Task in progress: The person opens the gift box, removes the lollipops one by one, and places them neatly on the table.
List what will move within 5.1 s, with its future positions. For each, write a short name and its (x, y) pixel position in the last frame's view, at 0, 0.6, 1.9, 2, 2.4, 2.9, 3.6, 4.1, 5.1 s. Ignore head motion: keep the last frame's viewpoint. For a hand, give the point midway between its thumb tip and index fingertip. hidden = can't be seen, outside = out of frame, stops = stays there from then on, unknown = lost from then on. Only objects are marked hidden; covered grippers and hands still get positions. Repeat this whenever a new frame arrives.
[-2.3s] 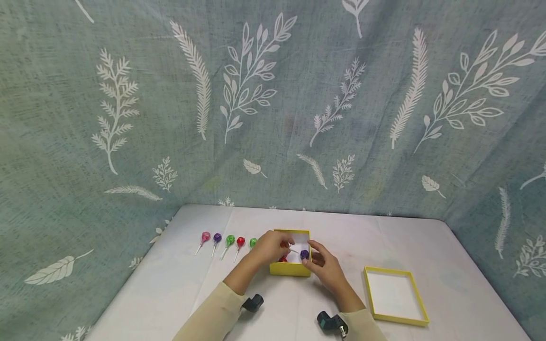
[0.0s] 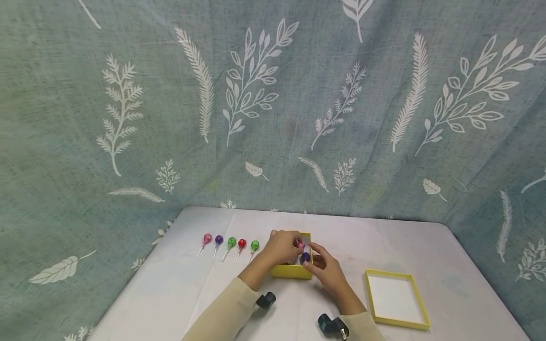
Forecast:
pink lollipop: (300, 245) (299, 238) (263, 256) (260, 259) (245, 268) (242, 272) (248, 276) (243, 275) (242, 275)
left hand: (293, 246) (293, 234) (258, 256) (254, 258) (240, 268) (237, 273) (239, 270) (238, 275) (272, 246)

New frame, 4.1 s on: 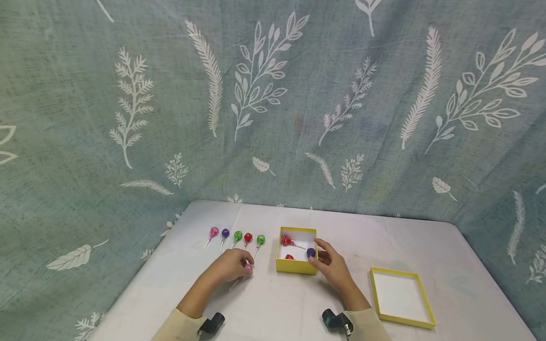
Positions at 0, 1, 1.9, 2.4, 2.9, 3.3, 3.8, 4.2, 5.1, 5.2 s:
red lollipop: (287, 241) (287, 241) hidden hidden hidden hidden hidden hidden (306, 238) (306, 236)
left hand: (243, 269) (278, 241) (294, 245) (291, 248) (294, 251) (291, 247) (291, 247) (295, 246) (299, 239) (299, 237)

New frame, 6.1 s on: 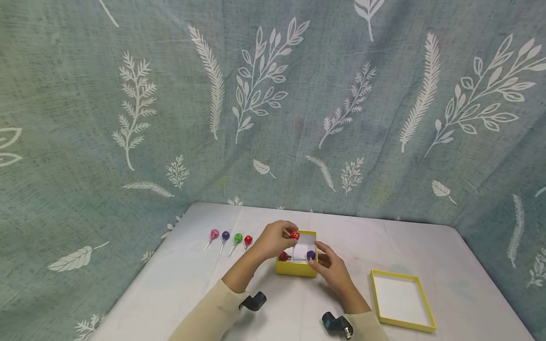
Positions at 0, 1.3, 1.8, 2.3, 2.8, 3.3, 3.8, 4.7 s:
red lollipop: (294, 236) (239, 256) (234, 262) (234, 265) stops
left hand: (287, 235) (234, 255) (228, 262) (228, 264) (241, 249) (276, 243) (296, 247) (302, 253)

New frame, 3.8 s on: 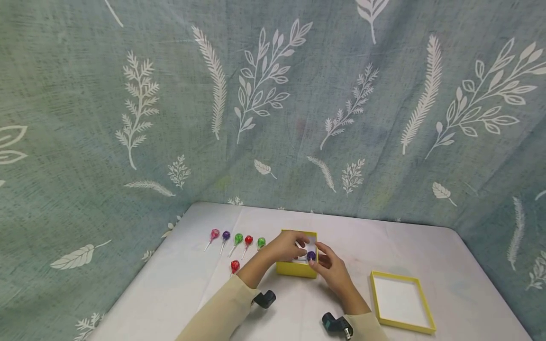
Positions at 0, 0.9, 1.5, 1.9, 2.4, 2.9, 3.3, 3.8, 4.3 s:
purple lollipop: (311, 256) (310, 248) (310, 242) (307, 239) (295, 238) (266, 240) (245, 244) (230, 253) (224, 261)
left hand: (297, 247) (303, 254) (303, 244) (301, 240) (289, 238) (260, 239) (238, 244) (223, 253) (218, 260)

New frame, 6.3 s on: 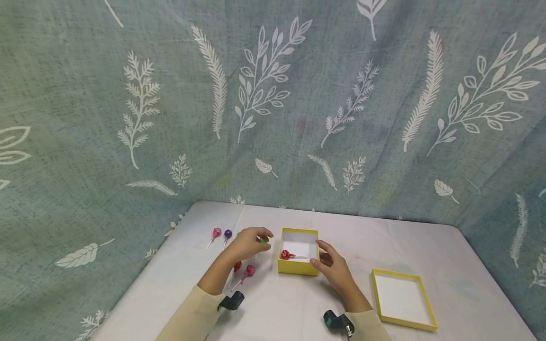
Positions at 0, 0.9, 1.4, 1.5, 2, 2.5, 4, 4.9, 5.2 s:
green lollipop: hidden hidden hidden hidden hidden (306, 259) (295, 236) (263, 241) (248, 244)
left hand: (262, 241) (293, 246) (297, 255) (297, 256) (301, 259) (304, 254) (288, 237) (259, 242) (243, 244)

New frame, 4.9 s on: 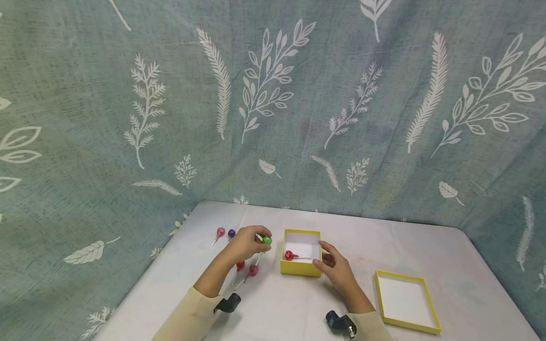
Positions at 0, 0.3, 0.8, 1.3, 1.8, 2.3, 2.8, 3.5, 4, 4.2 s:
green lollipop: (266, 241) (251, 244) (227, 250) (217, 256) (215, 258) stops
left hand: (261, 242) (246, 244) (222, 248) (212, 255) (210, 259) (212, 251) (240, 239) (278, 238) (291, 246) (294, 248)

